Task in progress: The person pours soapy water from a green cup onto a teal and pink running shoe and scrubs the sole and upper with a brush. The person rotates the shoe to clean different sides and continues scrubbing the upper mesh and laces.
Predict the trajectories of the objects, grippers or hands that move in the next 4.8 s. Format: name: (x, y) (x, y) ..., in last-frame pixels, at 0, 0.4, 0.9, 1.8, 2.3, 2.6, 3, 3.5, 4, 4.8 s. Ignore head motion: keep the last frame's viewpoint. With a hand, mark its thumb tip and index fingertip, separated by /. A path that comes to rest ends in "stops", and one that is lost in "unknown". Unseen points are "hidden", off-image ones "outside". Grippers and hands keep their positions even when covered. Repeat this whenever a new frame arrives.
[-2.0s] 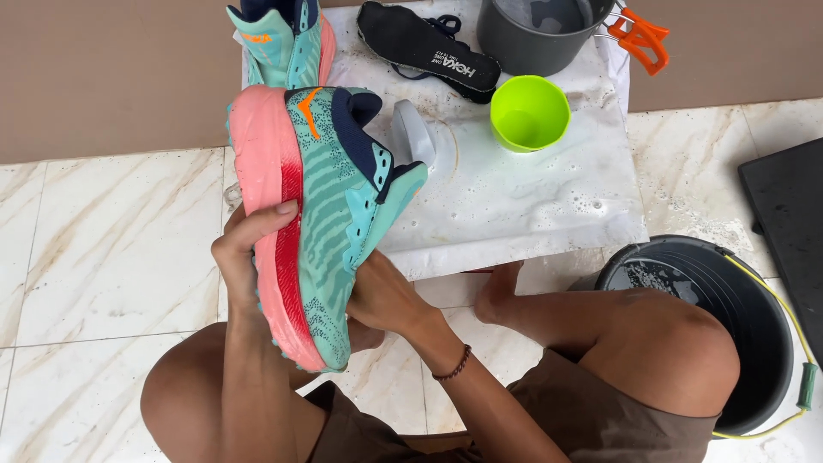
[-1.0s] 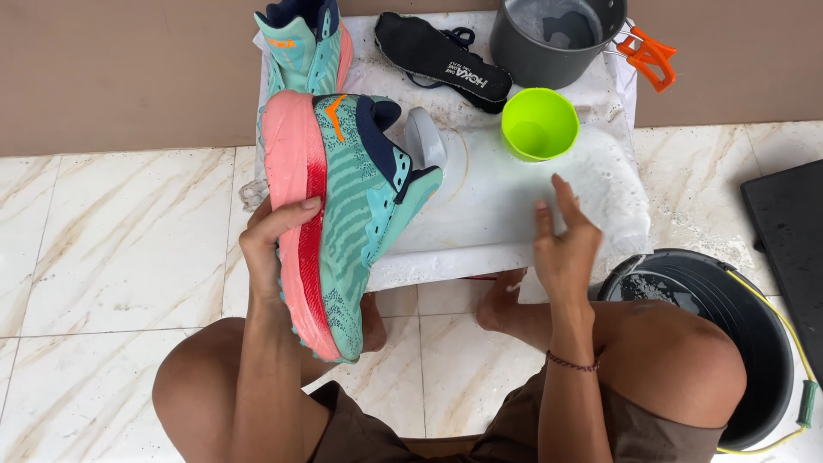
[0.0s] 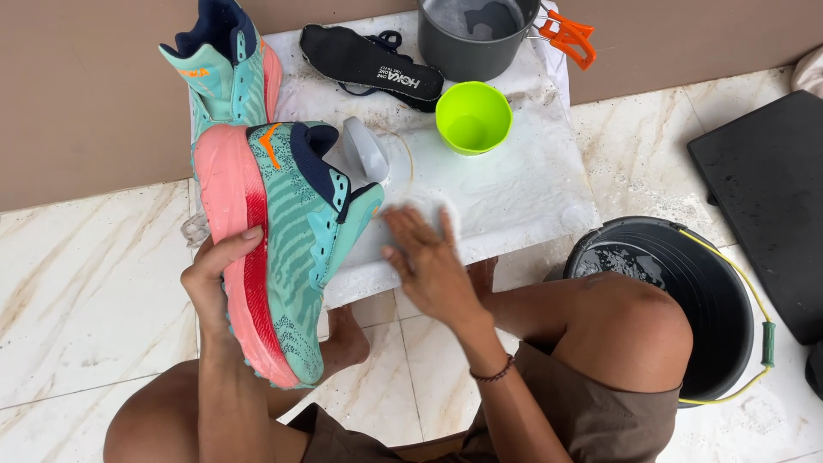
teal and pink running shoe: (278, 247) (284, 246) (282, 245) (280, 246) (286, 244) (296, 244) (295, 243) (296, 242) (297, 243) (360, 255)
grey scrub brush with white bristles: (365, 150) (365, 150) (365, 150) (365, 150) (365, 150) (365, 150) (365, 150) (365, 150) (379, 122) (459, 165)
left hand: (243, 235)/(238, 212) (258, 235)/(253, 206) (261, 228)/(251, 202) (245, 235)/(234, 215) (268, 233)/(253, 206) (279, 230)/(263, 200) (274, 234)/(267, 200) (278, 237)/(267, 189) (283, 244)/(235, 177) (358, 248)/(321, 192)
right hand: (380, 246)/(385, 211) (468, 204)/(479, 174) (409, 234)/(420, 188) (491, 191)/(498, 169) (435, 226)/(431, 186) (343, 272)/(346, 238) (464, 211)/(480, 181) (377, 166)/(368, 136) (380, 105)/(373, 103) (444, 128)/(468, 152)

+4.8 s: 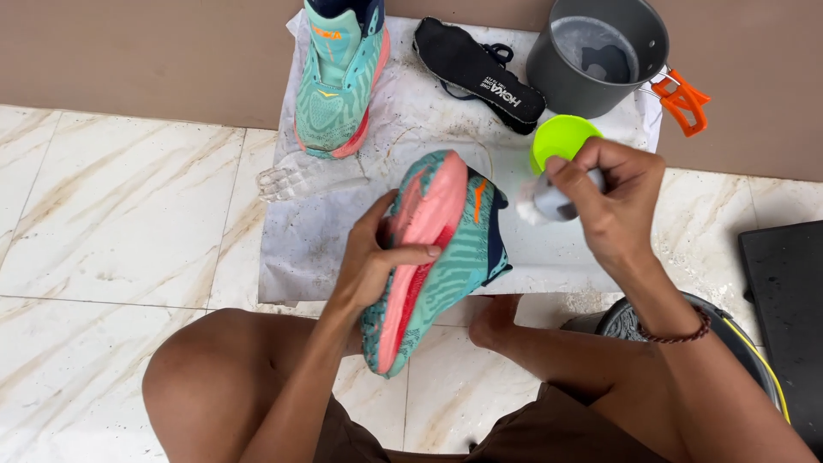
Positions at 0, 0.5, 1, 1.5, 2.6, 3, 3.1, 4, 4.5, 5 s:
teal and pink running shoe: (431, 257) (441, 256) (450, 260) (441, 264) (449, 254) (448, 256) (447, 256) (442, 245) stops
grey scrub brush with white bristles: (556, 198) (566, 197) (533, 193) (501, 220) (459, 290) (439, 287) (431, 295) (418, 319) (410, 333) (409, 337)
left hand: (439, 252)/(404, 184) (456, 262)/(428, 186) (455, 281)/(435, 190) (443, 285)/(432, 198) (433, 270)/(427, 195) (434, 257)/(417, 199) (432, 253)/(417, 200) (432, 226)/(426, 192) (431, 228)/(426, 194) (426, 229)/(428, 192)
right hand: (554, 158)/(570, 188) (579, 158)/(603, 181) (533, 174)/(558, 204) (485, 240)/(509, 272) (438, 317)/(465, 339) (420, 331)/(442, 348) (413, 336)/(435, 353) (399, 380)/(431, 385) (400, 391)/(432, 395) (401, 394)/(429, 396)

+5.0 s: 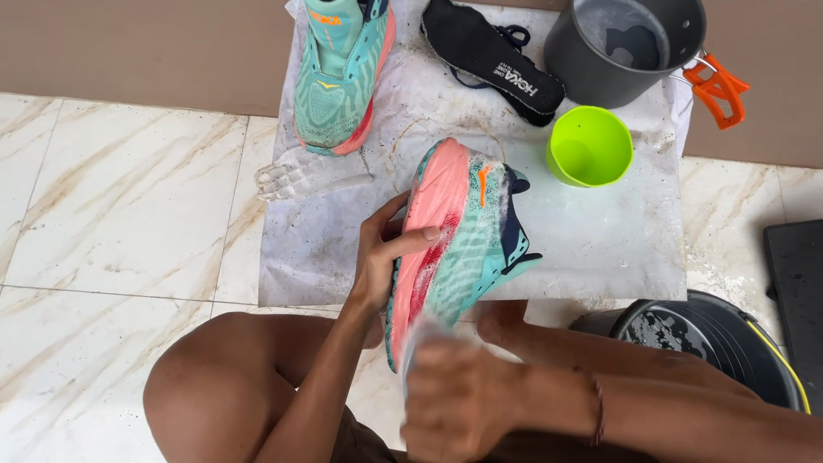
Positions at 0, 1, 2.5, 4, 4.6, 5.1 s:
grey scrub brush with white bristles: (418, 350) (424, 341) (440, 325) (431, 323) (490, 216) (447, 253)
left hand: (437, 235)/(440, 193) (447, 234)/(428, 189) (449, 228)/(448, 202) (447, 236)/(453, 202) (450, 233)/(450, 209) (452, 227)/(439, 199)
right hand: (409, 412)/(438, 413) (418, 397)/(448, 406) (421, 386)/(455, 393) (425, 360)/(457, 372) (486, 237)/(504, 266) (444, 283)/(467, 305)

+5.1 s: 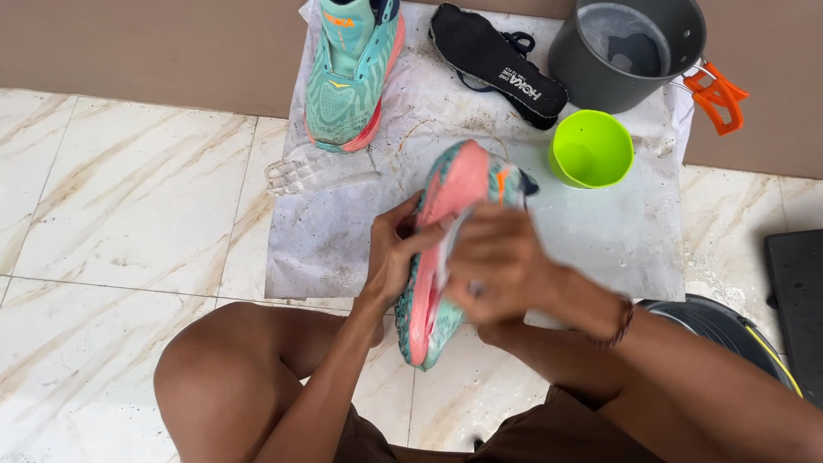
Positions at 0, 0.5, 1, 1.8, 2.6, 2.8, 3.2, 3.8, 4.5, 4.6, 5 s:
teal and pink running shoe: (455, 251) (456, 245) (456, 241) (460, 238) (456, 244) (458, 241) (453, 243) (442, 244) (452, 247) (451, 246) (435, 244)
grey scrub brush with white bristles: (453, 244) (466, 251) (468, 250) (450, 312) (461, 315) (444, 364) (443, 371) (476, 286) (466, 339) (496, 267) (495, 298)
left hand: (458, 220)/(445, 194) (447, 211)/(453, 200) (437, 202)/(451, 199) (421, 230)/(421, 206) (417, 208)/(410, 233) (415, 208)/(407, 240) (419, 213)/(416, 231) (428, 220)/(435, 217) (425, 216)/(477, 223) (427, 217)/(477, 224) (395, 254)/(430, 260)
right hand: (448, 274)/(470, 296) (467, 284)/(487, 303) (464, 287)/(484, 309) (450, 358)/(459, 363) (459, 359)/(494, 371) (448, 407)/(484, 415) (452, 419)/(492, 418) (485, 309)/(516, 337) (475, 347)/(493, 367) (497, 287)/(513, 315) (503, 340)/(532, 347)

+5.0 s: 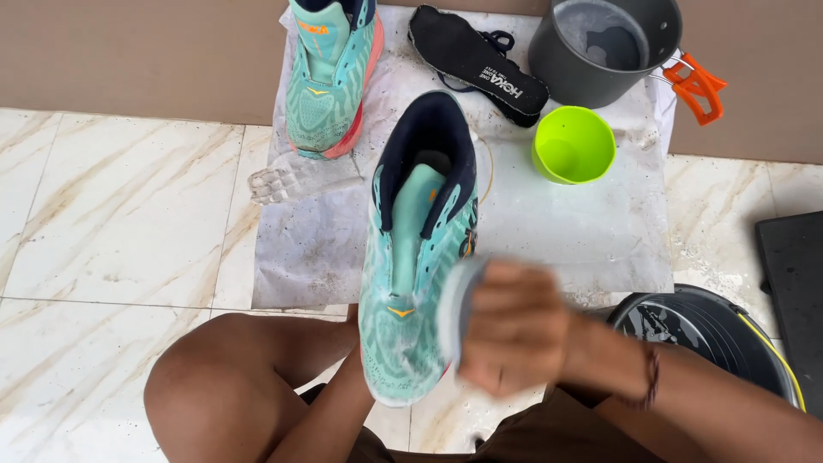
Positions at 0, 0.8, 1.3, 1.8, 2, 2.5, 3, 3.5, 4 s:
teal and pink running shoe: (417, 252) (411, 251) (417, 255) (430, 274) (445, 287) (437, 296) (438, 296) (436, 284) (443, 277)
grey scrub brush with white bristles: (459, 311) (449, 385) (466, 362) (522, 273) (555, 250) (523, 290) (526, 264) (499, 256) (472, 295)
left hand: (376, 264)/(413, 268) (375, 278)/(398, 284) (381, 279)/(397, 288) (387, 272)/(396, 284) (390, 269)/(396, 282) (395, 265)/(393, 281) (422, 226)/(408, 253) (425, 234)/(400, 266) (420, 245)/(423, 239)
right hand: (465, 356)/(500, 360) (454, 443)/(492, 438) (463, 400)/(522, 428) (546, 278)/(578, 317) (588, 256)/(613, 306) (539, 324)/(593, 365) (550, 282)/(590, 327) (506, 275)/(531, 314) (487, 313)/(511, 349)

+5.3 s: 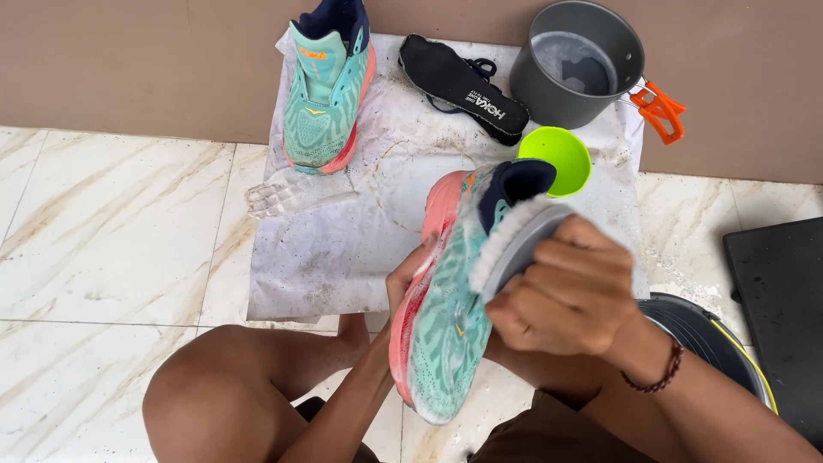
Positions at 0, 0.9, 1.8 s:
teal and pink running shoe: (457, 288) (455, 259) (441, 254)
grey scrub brush with white bristles: (522, 248) (522, 238) (483, 220)
left hand: (437, 235)/(420, 272) (415, 219)/(442, 215) (427, 214)/(437, 199)
right hand: (509, 276)/(529, 312) (521, 223)/(518, 237) (480, 215)/(465, 209)

